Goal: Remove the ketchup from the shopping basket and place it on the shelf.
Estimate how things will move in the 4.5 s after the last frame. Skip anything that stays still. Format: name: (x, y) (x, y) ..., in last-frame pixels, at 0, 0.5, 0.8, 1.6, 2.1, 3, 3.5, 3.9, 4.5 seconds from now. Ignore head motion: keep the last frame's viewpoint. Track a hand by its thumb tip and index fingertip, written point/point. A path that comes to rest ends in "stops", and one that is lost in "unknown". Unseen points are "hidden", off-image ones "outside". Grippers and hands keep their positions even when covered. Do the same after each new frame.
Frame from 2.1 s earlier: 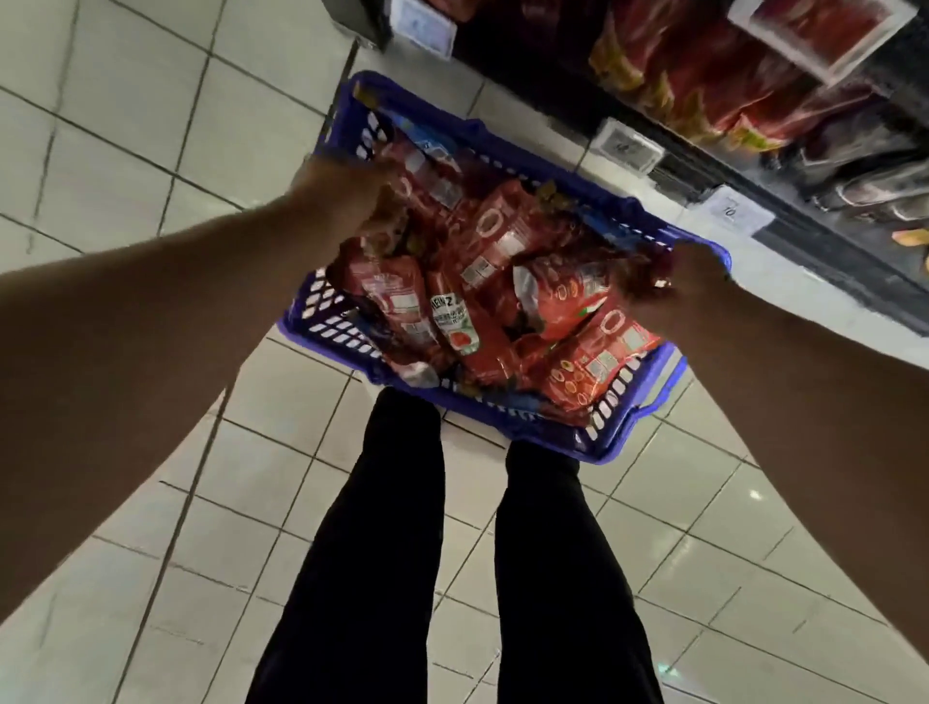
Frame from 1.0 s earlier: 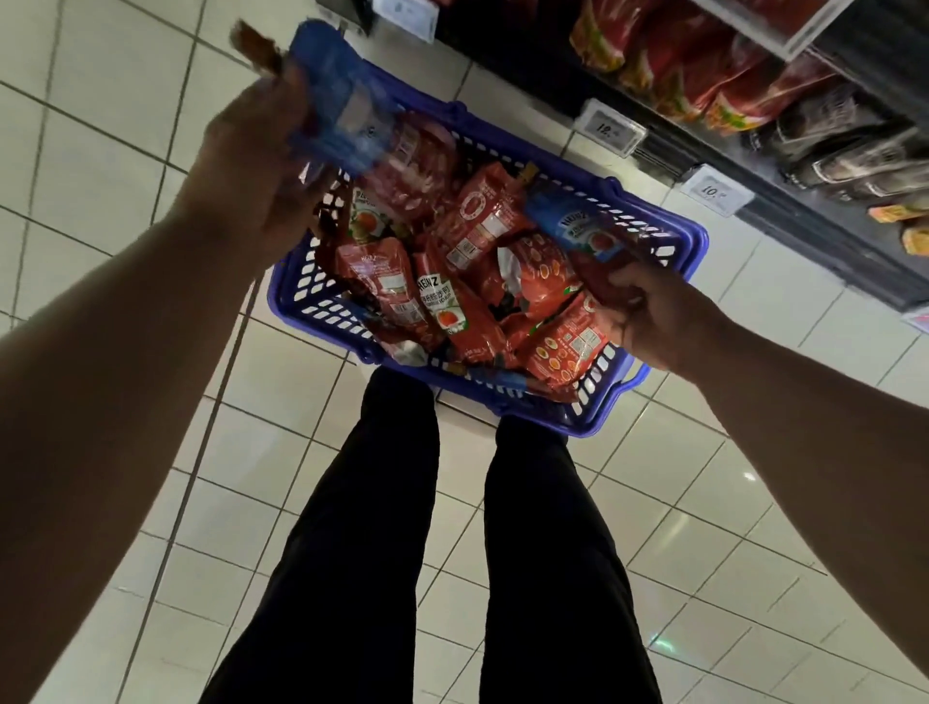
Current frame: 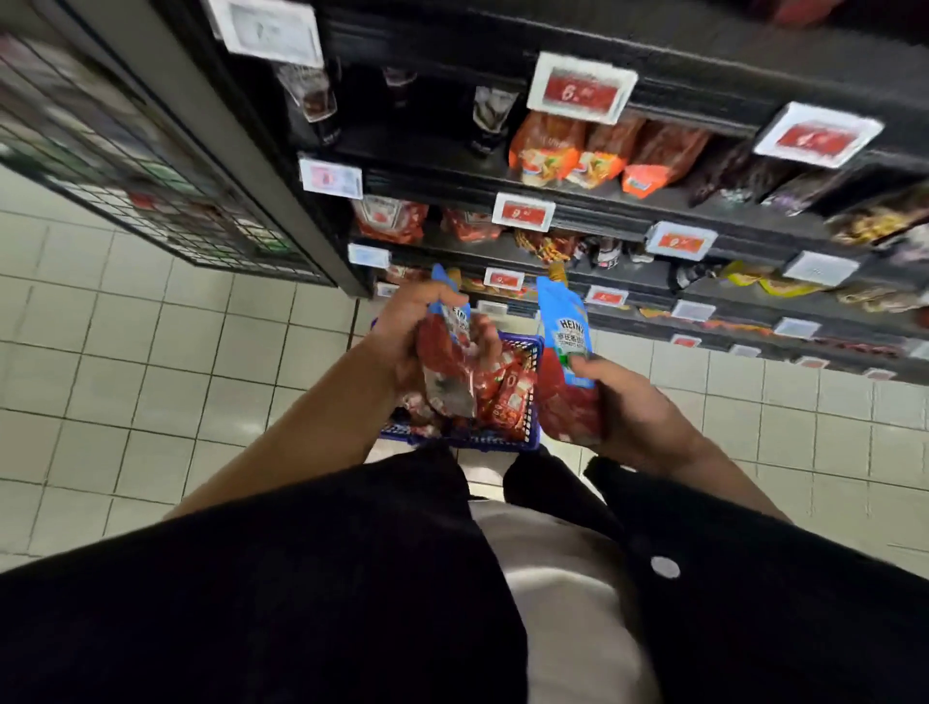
blue-topped Heinz ketchup pouch: (450, 348) (692, 269) (906, 254) outside outside outside outside outside outside
blue-topped Heinz ketchup pouch: (568, 360) (804, 291) outside outside outside outside outside outside outside
left hand: (465, 299)/(480, 316) (715, 253)/(709, 252) outside/(915, 236) outside outside/(926, 36) outside outside unknown
right hand: (563, 366)/(536, 364) (814, 310)/(770, 288) outside outside outside outside outside unknown

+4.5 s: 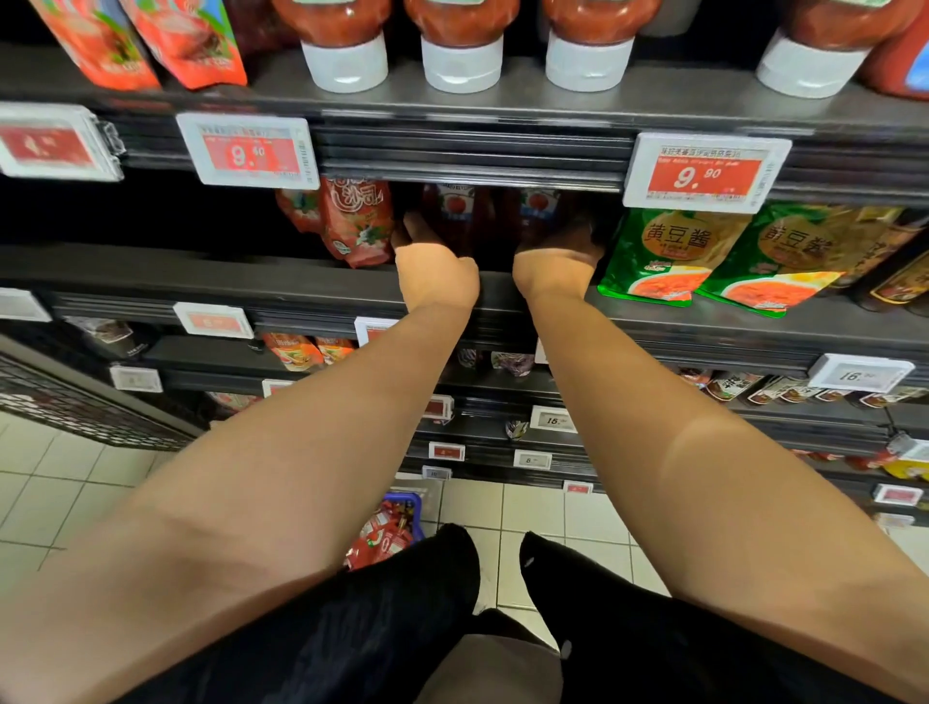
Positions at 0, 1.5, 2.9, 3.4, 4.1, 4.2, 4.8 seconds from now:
blue-topped Heinz ketchup pouch: hidden hidden (257, 603) (247, 624) (232, 593) (249, 587) (271, 579)
red ketchup pouch with silver base: hidden (372, 532) (372, 532) (372, 532) (372, 532) (369, 531) (393, 538)
left hand: (456, 260)/(427, 239) (168, 633)/(165, 629) (281, 599)/(270, 606) (243, 628)/(246, 631) (228, 621)/(237, 602) (245, 617)/(254, 597) (274, 595)/(276, 580)
right hand: (542, 269)/(547, 258) (304, 567)/(311, 568) (239, 553)/(248, 552) (285, 575)/(295, 555) (323, 580)/(341, 572) (339, 532)/(364, 545) (374, 549)/(385, 548)

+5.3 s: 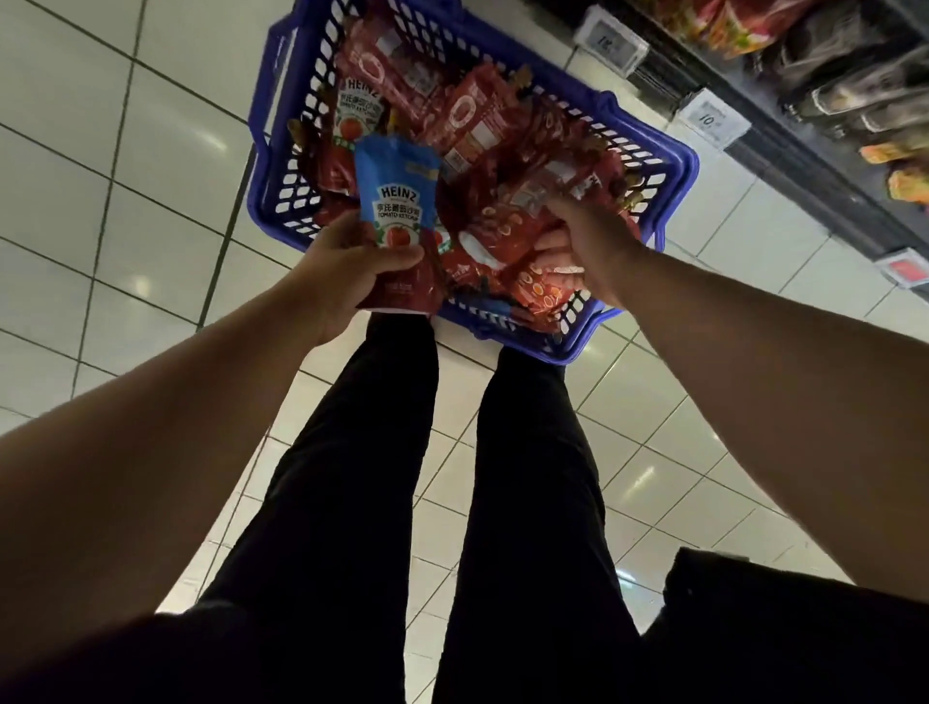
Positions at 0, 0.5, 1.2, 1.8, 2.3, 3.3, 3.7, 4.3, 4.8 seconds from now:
blue-topped Heinz ketchup pouch: (493, 308) (475, 301) hidden hidden hidden hidden hidden hidden hidden
red ketchup pouch with silver base: (534, 212) (550, 188) stops
right hand: (535, 210)/(533, 226) (483, 319)/(484, 295) unknown

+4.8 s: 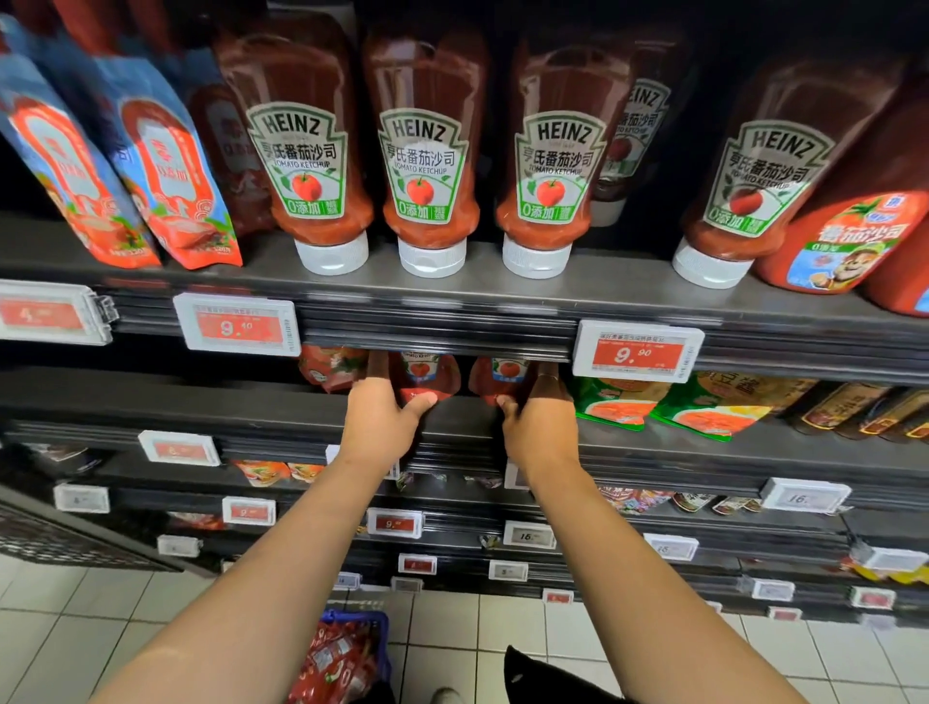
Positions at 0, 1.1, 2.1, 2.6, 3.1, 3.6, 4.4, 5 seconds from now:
red Heinz ketchup pouch: hidden hidden (165, 689) (165, 689) (203, 680) (210, 694) (104, 684) outside
red Heinz ketchup pouch: outside outside outside outside (332, 693) (350, 684) (213, 691) outside
left hand: (432, 393)/(400, 411) (407, 401)/(380, 389) outside outside (202, 691)/(186, 682) (227, 684)/(216, 665) (118, 701)/(132, 674) outside
right hand: (505, 395)/(531, 378) (524, 415)/(548, 381) outside outside (309, 684)/(334, 685) (318, 697)/(366, 687) (191, 695)/(205, 688) outside

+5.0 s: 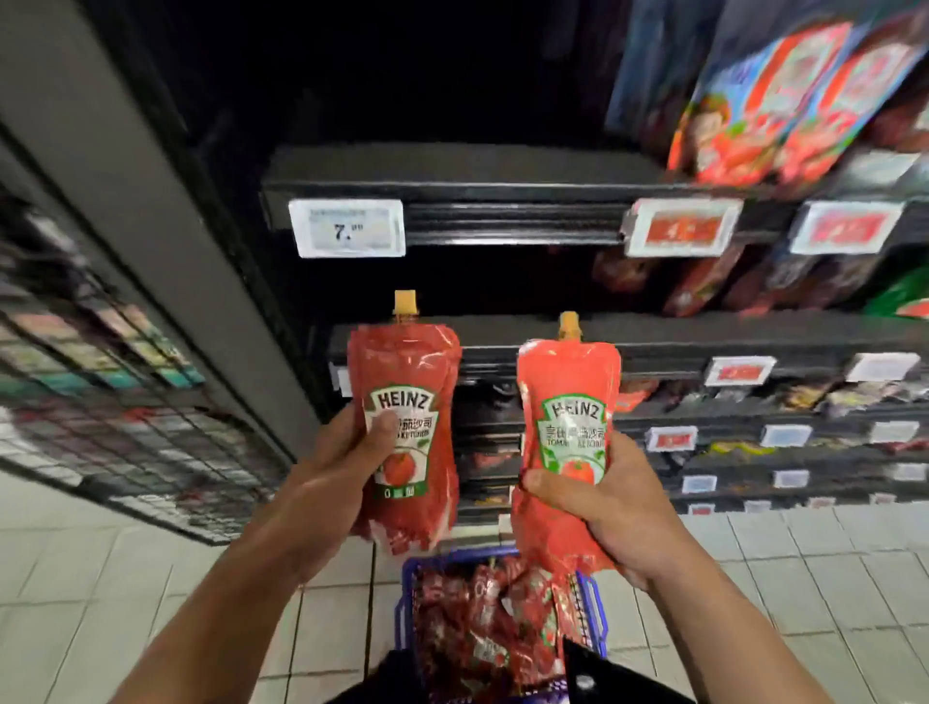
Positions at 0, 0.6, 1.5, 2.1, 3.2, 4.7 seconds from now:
red Heinz ketchup pouch: (404, 433) (425, 149) outside outside outside outside
red Heinz ketchup pouch: (569, 450) (717, 186) outside (489, 29) outside outside
left hand: (390, 412)/(403, 398) (430, 125)/(440, 137) outside (479, 61)/(455, 2) (398, 22)/outside outside
right hand: (525, 485)/(537, 445) (631, 242)/(610, 223) outside (480, 5)/(464, 36) outside outside

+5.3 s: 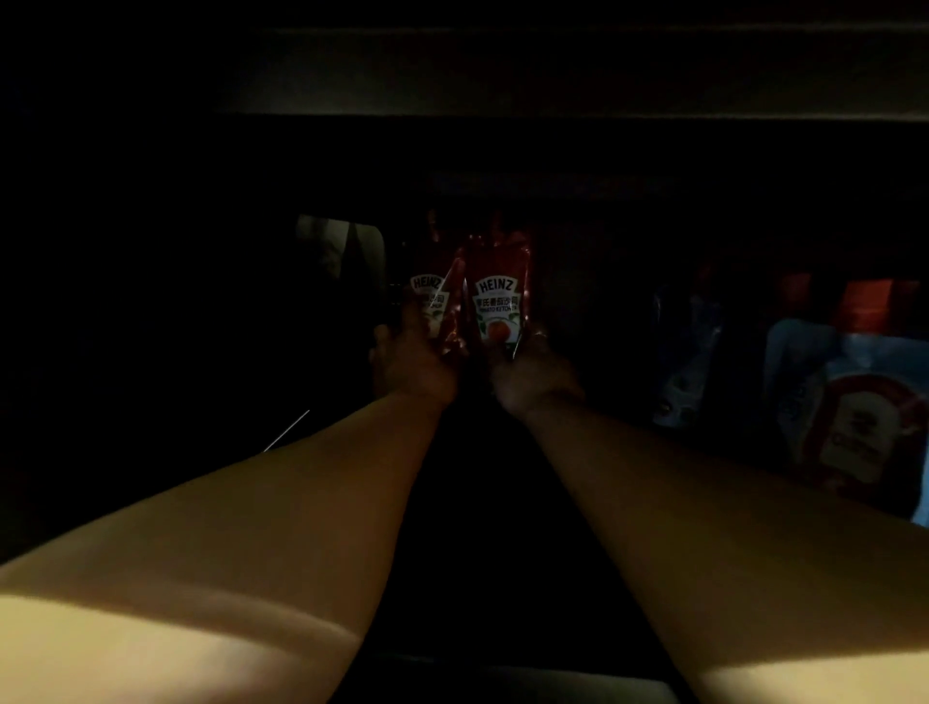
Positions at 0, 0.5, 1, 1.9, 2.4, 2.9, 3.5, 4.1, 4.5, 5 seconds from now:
red Heinz ketchup pouch: (431, 298) (427, 301) (425, 304) (423, 305) (422, 304) (437, 317) (437, 317) hidden hidden hidden
red Heinz ketchup pouch: (498, 300) (495, 305) (491, 305) (488, 307) (485, 317) (485, 317) (485, 317) hidden hidden hidden
left hand: (464, 342)/(410, 288) (464, 347)/(400, 302) (451, 344)/(400, 326) (432, 346)/(397, 339) (427, 336)/(394, 344) (480, 369)/(453, 359) unknown
right hand: (489, 327)/(523, 328) (505, 372)/(525, 347) (486, 387)/(493, 356) (503, 376)/(521, 354) unknown

